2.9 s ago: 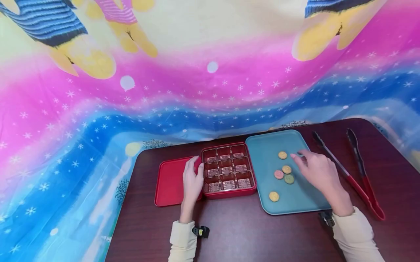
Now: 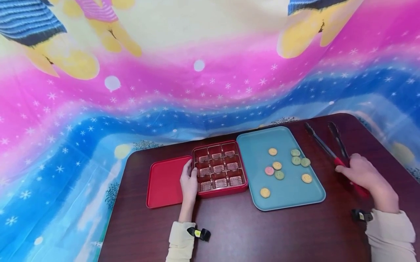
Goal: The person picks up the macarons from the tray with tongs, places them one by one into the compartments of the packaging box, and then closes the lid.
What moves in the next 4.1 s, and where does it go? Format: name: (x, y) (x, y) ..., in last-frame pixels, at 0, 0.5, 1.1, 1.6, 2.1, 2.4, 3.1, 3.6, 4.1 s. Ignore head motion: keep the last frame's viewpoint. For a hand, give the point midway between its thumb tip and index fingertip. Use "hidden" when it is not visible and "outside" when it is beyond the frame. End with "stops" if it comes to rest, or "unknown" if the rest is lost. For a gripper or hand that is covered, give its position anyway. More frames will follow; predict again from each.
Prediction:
metal tongs with red handles: (341, 159) (324, 145) (317, 150) (312, 146) (312, 158) (314, 159) (316, 163) (316, 163) (313, 158)
right hand: (347, 169) (336, 158) (334, 165) (329, 163) (333, 172) (335, 173) (340, 175) (341, 175) (337, 171)

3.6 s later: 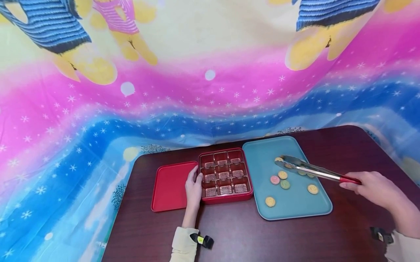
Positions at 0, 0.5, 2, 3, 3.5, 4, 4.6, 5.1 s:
metal tongs with red handles: (322, 172) (319, 167) (293, 162) (274, 161) (270, 162) (269, 162) (269, 161) (276, 158)
yellow macaron: (279, 160) (275, 153) (251, 150) (235, 153) (233, 154) (231, 155) (235, 161) (235, 161)
right hand: (347, 186) (343, 182) (314, 176) (296, 174) (292, 173) (290, 175) (289, 173) (293, 172)

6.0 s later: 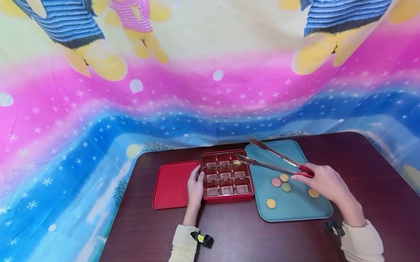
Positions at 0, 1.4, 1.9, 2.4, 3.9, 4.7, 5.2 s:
metal tongs with red handles: (285, 164) (298, 166) (303, 168) (306, 168) (314, 170) (318, 172) (319, 172)
right hand: (301, 179) (317, 181) (322, 184) (324, 183) (332, 184) (334, 186) (336, 186)

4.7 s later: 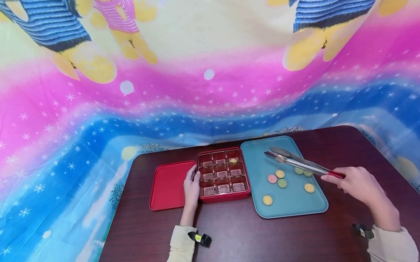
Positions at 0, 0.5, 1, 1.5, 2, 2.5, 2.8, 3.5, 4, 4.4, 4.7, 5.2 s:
metal tongs with red handles: (312, 167) (314, 168) (316, 170) (318, 170) (325, 167) (328, 178) (327, 180) (330, 183) (330, 179) (328, 174) (319, 171) (299, 167)
yellow macaron: (280, 174) (280, 174) (280, 174) (280, 174) (280, 174) (280, 174) (280, 174) (280, 173) (282, 167) (279, 159) (271, 155) (254, 155)
right hand: (329, 181) (330, 180) (333, 182) (337, 183) (346, 183) (350, 191) (350, 192) (351, 196) (352, 193) (346, 188) (338, 184) (317, 180)

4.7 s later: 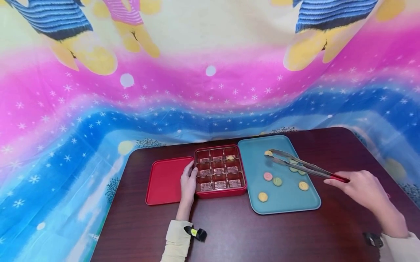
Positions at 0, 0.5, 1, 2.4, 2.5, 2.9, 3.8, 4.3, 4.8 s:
metal tongs with red handles: (314, 170) (295, 166) (278, 166) (270, 169) (271, 170) (272, 166) (278, 164) (291, 167) (297, 170)
yellow macaron: (268, 154) (251, 153) (238, 156) (232, 162) (232, 162) (234, 170) stops
right hand: (331, 182) (312, 178) (298, 179) (292, 182) (292, 182) (290, 178) (296, 179) (310, 183) (318, 188)

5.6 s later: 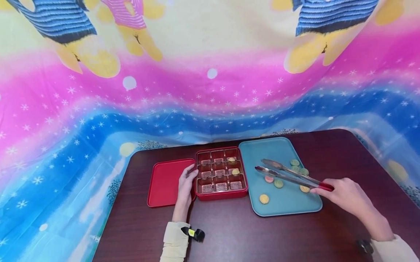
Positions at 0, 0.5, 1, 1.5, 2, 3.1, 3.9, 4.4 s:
metal tongs with red handles: (301, 179) (301, 182) (300, 184) (299, 185) (299, 185) (294, 179) (286, 175) (277, 177)
pink macaron: (269, 178) (269, 178) (269, 178) (269, 178) (270, 177) (264, 170) (255, 166) (246, 171)
right hand: (321, 195) (322, 197) (319, 199) (319, 200) (319, 200) (313, 195) (305, 192) (298, 194)

